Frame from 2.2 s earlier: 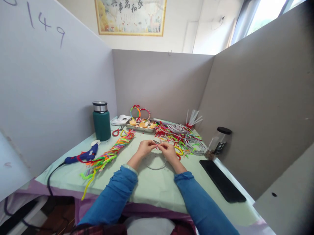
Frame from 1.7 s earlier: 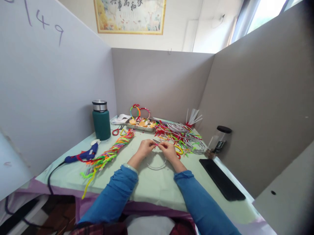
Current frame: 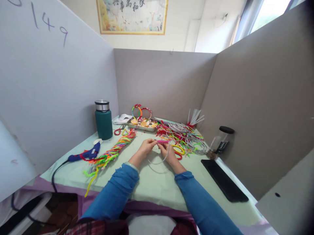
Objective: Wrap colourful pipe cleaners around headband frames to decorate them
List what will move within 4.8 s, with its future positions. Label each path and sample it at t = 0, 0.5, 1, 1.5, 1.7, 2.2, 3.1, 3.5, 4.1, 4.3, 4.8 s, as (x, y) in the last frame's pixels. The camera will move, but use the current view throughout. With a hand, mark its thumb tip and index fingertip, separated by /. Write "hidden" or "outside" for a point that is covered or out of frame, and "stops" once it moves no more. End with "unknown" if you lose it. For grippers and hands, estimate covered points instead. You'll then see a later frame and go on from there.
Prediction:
grey headband with pink wrapping: (158, 152) (156, 151) (157, 160) (158, 153) (158, 153) (159, 151) (159, 154) (160, 154) (159, 153) stops
left hand: (159, 141)/(156, 144) (159, 143)/(157, 145) (161, 149)/(159, 150) (158, 143)/(157, 143) (158, 143)/(157, 142) (159, 142)/(158, 142) (158, 140)/(158, 145) (160, 141)/(158, 145) (159, 144)/(159, 145) stops

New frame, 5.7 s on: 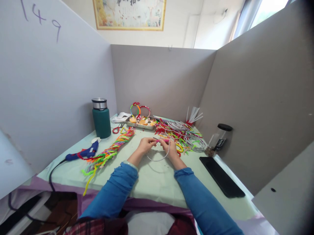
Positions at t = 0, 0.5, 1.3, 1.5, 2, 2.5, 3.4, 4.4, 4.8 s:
grey headband with pink wrapping: (158, 149) (158, 150) (158, 149) (157, 149) (156, 149) (157, 149) (151, 154) stops
twisted bundle of multicoloured pipe cleaners: (110, 151) (110, 151) (110, 151) (110, 151) (110, 151) (110, 151) (110, 150) (141, 134) (155, 129)
left hand: (157, 142)/(158, 143) (157, 142)/(158, 143) (157, 141)/(158, 142) (156, 141)/(157, 141) (155, 142)/(155, 141) (154, 142)/(154, 142) (124, 142)/(121, 139) (140, 119)/(146, 126) (136, 125)/(138, 130)

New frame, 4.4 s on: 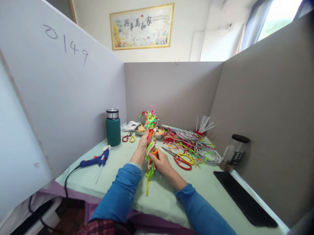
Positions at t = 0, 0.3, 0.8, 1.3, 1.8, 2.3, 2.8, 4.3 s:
twisted bundle of multicoloured pipe cleaners: (151, 144) (164, 138) (172, 129) (173, 126) (173, 126) (175, 127) (176, 123) (172, 125)
left hand: (149, 128)/(156, 135) (146, 134)/(147, 139) (153, 137)/(154, 137) (170, 158)/(171, 157) (164, 155)/(165, 158) stops
right hand: (150, 154)/(152, 156) (162, 143)/(163, 147) (163, 118)/(164, 123) (165, 122)/(165, 126) (164, 131)/(163, 135) (183, 129)/(185, 131) (187, 124)/(188, 126) (195, 129)/(193, 129)

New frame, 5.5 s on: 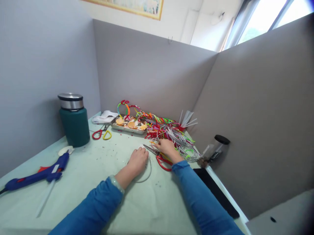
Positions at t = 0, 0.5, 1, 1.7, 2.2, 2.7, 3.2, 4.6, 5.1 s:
left hand: (144, 157)/(146, 157) (143, 155)/(143, 156) (143, 156)/(143, 157) (143, 149)/(144, 153) (143, 153)/(141, 154) (142, 150)/(140, 154) (142, 152)/(140, 154) stops
right hand: (155, 146)/(159, 147) (173, 123)/(173, 127) (181, 119)/(178, 117) (148, 156)/(146, 154) (151, 154)/(150, 157) (150, 156)/(150, 157) (150, 157)/(151, 159) (150, 157)/(149, 160) (151, 157)/(150, 155)

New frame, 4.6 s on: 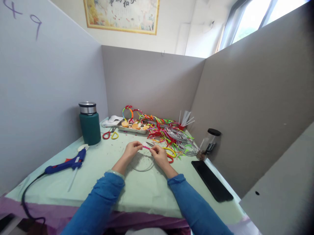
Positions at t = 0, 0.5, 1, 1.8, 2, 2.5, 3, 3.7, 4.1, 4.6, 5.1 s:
neon green pipe cleaner: hidden hidden hidden hidden hidden hidden (171, 137) (158, 144) (153, 144) (148, 139) (136, 142)
left hand: (143, 147)/(143, 148) (143, 147)/(143, 146) (144, 146)/(144, 146) (145, 146)/(144, 146) (145, 146)/(144, 148) (147, 151)/(146, 153) (147, 152)/(146, 154) (155, 146)/(158, 144) (142, 141)/(144, 142) (138, 140)/(140, 137) (149, 143)/(150, 148)
right hand: (151, 150)/(151, 152) (152, 150)/(151, 148) (152, 150)/(152, 152) (153, 150)/(152, 152) (154, 147)/(153, 148) (176, 144)/(175, 145) (175, 138)/(174, 138) (158, 145)/(157, 145) (164, 145)/(164, 147) (160, 143)/(159, 144) (150, 148)/(148, 149)

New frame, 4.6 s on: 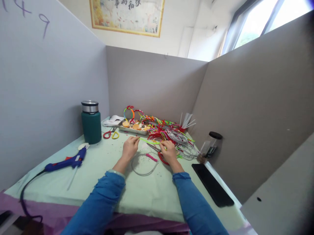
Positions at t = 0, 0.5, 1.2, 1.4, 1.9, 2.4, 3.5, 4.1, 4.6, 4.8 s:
neon green pipe cleaner: (149, 140) (137, 143) (157, 129) (158, 129) (166, 144) (166, 141) (159, 141) (163, 153) (164, 155) (161, 138)
left hand: (139, 140)/(140, 138) (150, 144)/(150, 149) (151, 151)/(150, 150) (148, 148)/(148, 149) (152, 150)/(150, 152) (151, 152)/(149, 153) (156, 157)/(151, 161) (155, 170)/(153, 171) (152, 170)/(152, 169) (152, 154)/(152, 155)
right hand: (161, 144)/(159, 145) (150, 149)/(148, 150) (153, 145)/(155, 151) (153, 146)/(154, 151) (153, 147)/(152, 148) (156, 144)/(155, 149) (154, 146)/(153, 153) (170, 140)/(167, 141) (175, 140)/(173, 141) (177, 138)/(173, 140)

